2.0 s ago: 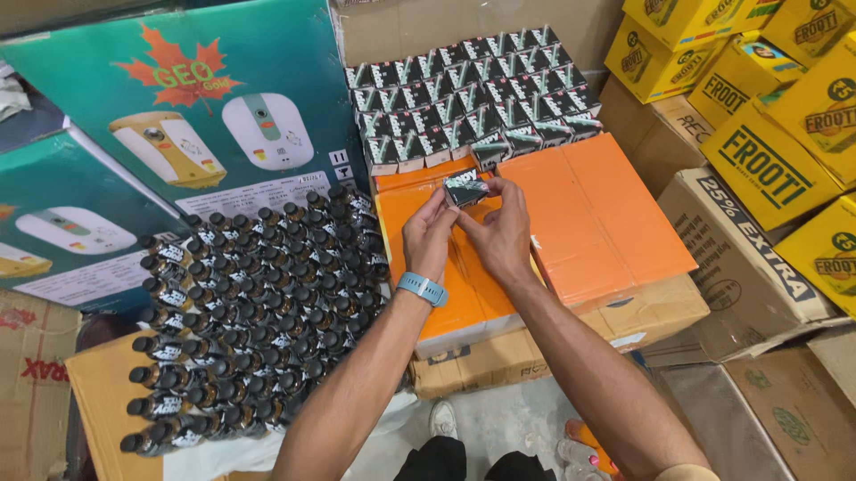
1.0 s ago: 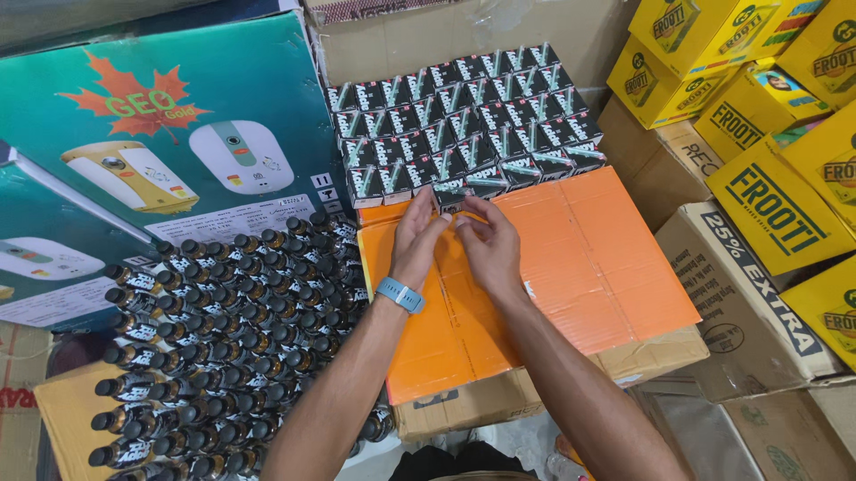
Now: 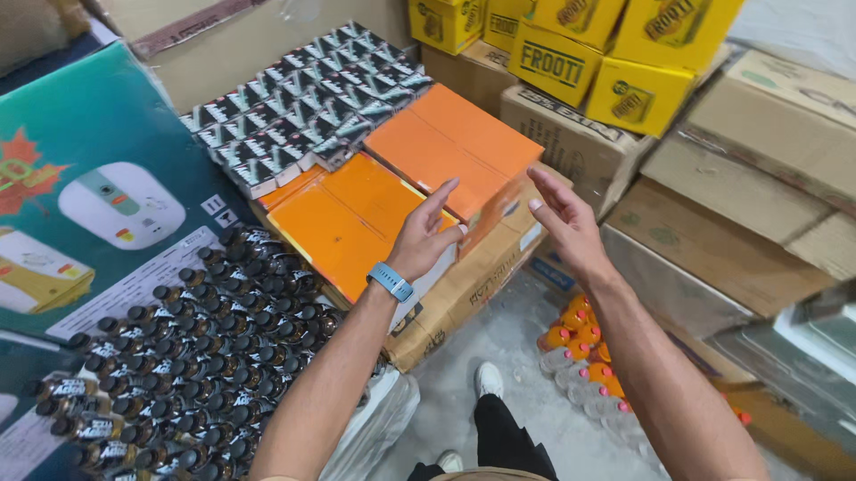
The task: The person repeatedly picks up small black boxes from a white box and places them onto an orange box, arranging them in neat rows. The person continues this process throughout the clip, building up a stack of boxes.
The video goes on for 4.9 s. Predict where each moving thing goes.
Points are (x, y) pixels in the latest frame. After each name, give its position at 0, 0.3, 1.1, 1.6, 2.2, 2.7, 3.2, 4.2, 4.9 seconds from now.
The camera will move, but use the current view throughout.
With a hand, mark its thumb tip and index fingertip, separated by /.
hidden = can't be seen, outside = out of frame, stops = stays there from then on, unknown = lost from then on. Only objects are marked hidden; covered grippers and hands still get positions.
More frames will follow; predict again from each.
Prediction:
left hand: (463, 233)/(456, 180) (580, 330)/(595, 271) outside unknown
right hand: (530, 206)/(533, 169) (655, 349)/(683, 302) unknown

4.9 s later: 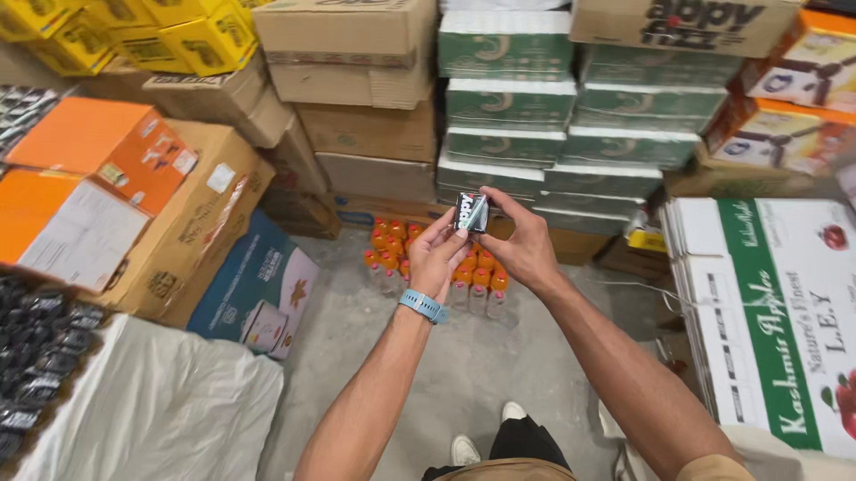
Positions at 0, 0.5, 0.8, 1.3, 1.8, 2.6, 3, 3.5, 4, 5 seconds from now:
small black Appy juice carton: (471, 212) (246, 210) (144, 205) (28, 209) outside outside outside outside hidden hidden
left hand: (469, 231)/(455, 208) (253, 223)/(238, 212) (155, 219)/(139, 213) (30, 220)/(19, 220) outside outside outside (19, 188)/(13, 156) (228, 199)/(237, 154) (794, 480)/outside
right hand: (477, 241)/(482, 188) (259, 226)/(236, 187) (156, 218)/(128, 181) (35, 221)/(10, 186) outside outside outside (85, 140)/(80, 117) (276, 185)/(283, 150) outside

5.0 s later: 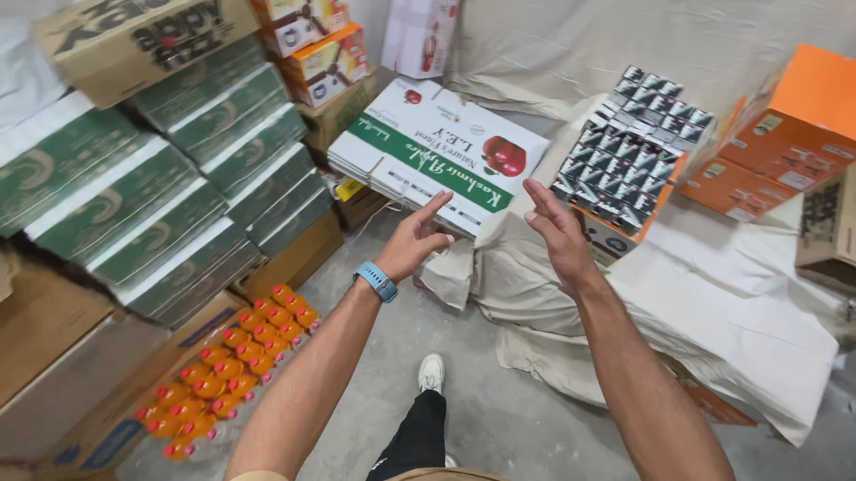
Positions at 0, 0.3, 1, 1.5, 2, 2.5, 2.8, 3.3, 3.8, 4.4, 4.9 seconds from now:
small black Appy juice carton: (635, 108) (635, 108) (635, 108) (635, 108) (619, 125) (603, 93) (533, 81) (312, 172) outside outside outside
left hand: (453, 240)/(454, 191) (521, 181)/(530, 140) (598, 151)/(602, 127) (618, 136)/(605, 122) (610, 140)/(594, 132) (580, 101)/(565, 102) (519, 96)/(509, 95) (310, 187)/(296, 187) outside outside outside
right hand: (526, 218)/(529, 180) (595, 187)/(607, 156) (636, 160)/(661, 147) (621, 130)/(648, 104) (610, 148)/(621, 119) (592, 112)/(614, 78) (527, 101)/(546, 62) (325, 198)/(309, 146) (31, 460)/outside outside outside

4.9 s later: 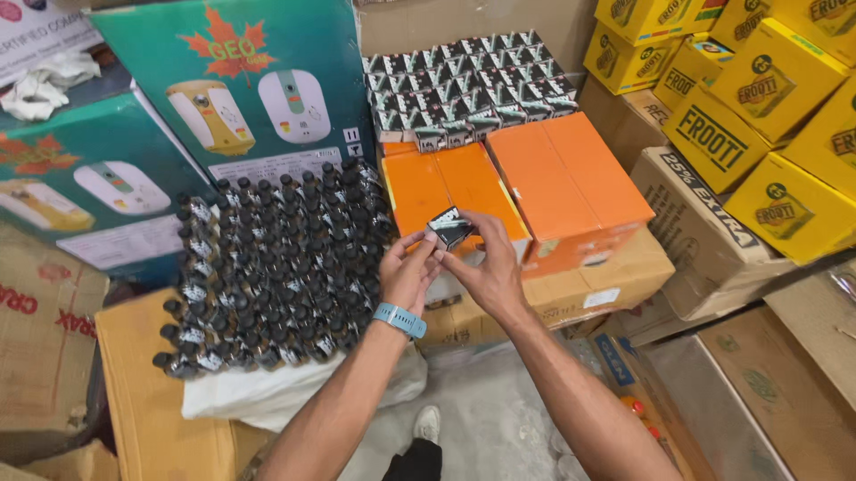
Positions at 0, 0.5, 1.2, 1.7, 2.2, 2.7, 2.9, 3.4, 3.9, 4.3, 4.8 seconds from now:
small black Appy juice carton: (449, 227) (397, 147) (398, 140) (404, 139) hidden hidden hidden hidden hidden hidden hidden
left hand: (435, 236)/(426, 233) (388, 165)/(384, 158) (385, 154)/(384, 148) (469, 187)/(483, 147) (682, 362)/(739, 327) outside unknown
right hand: (439, 256)/(461, 211) (393, 173)/(408, 147) (402, 163)/(418, 144) (516, 190)/(532, 160) (769, 435)/(836, 412) outside unknown

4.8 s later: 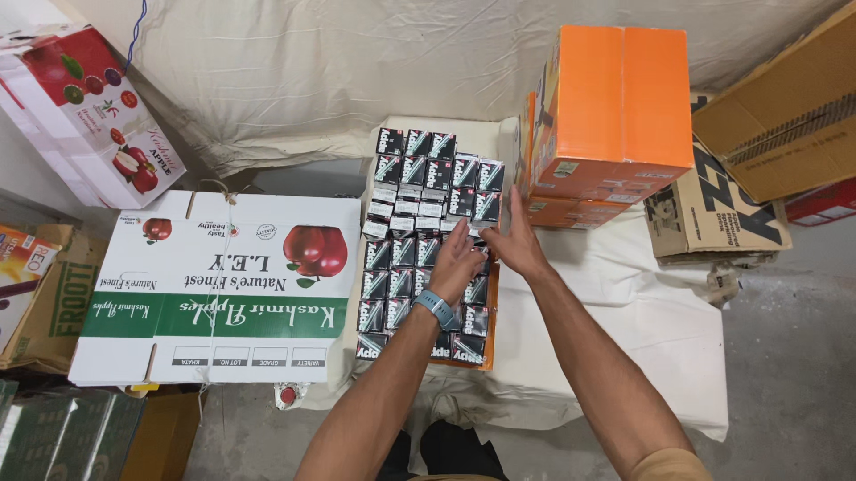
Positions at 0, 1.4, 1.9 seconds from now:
small black Appy juice carton: (487, 207) (229, 317) outside
left hand: (484, 257)/(464, 217) (236, 331)/(224, 317) outside
right hand: (479, 230)/(513, 183) (252, 338)/(232, 286) outside

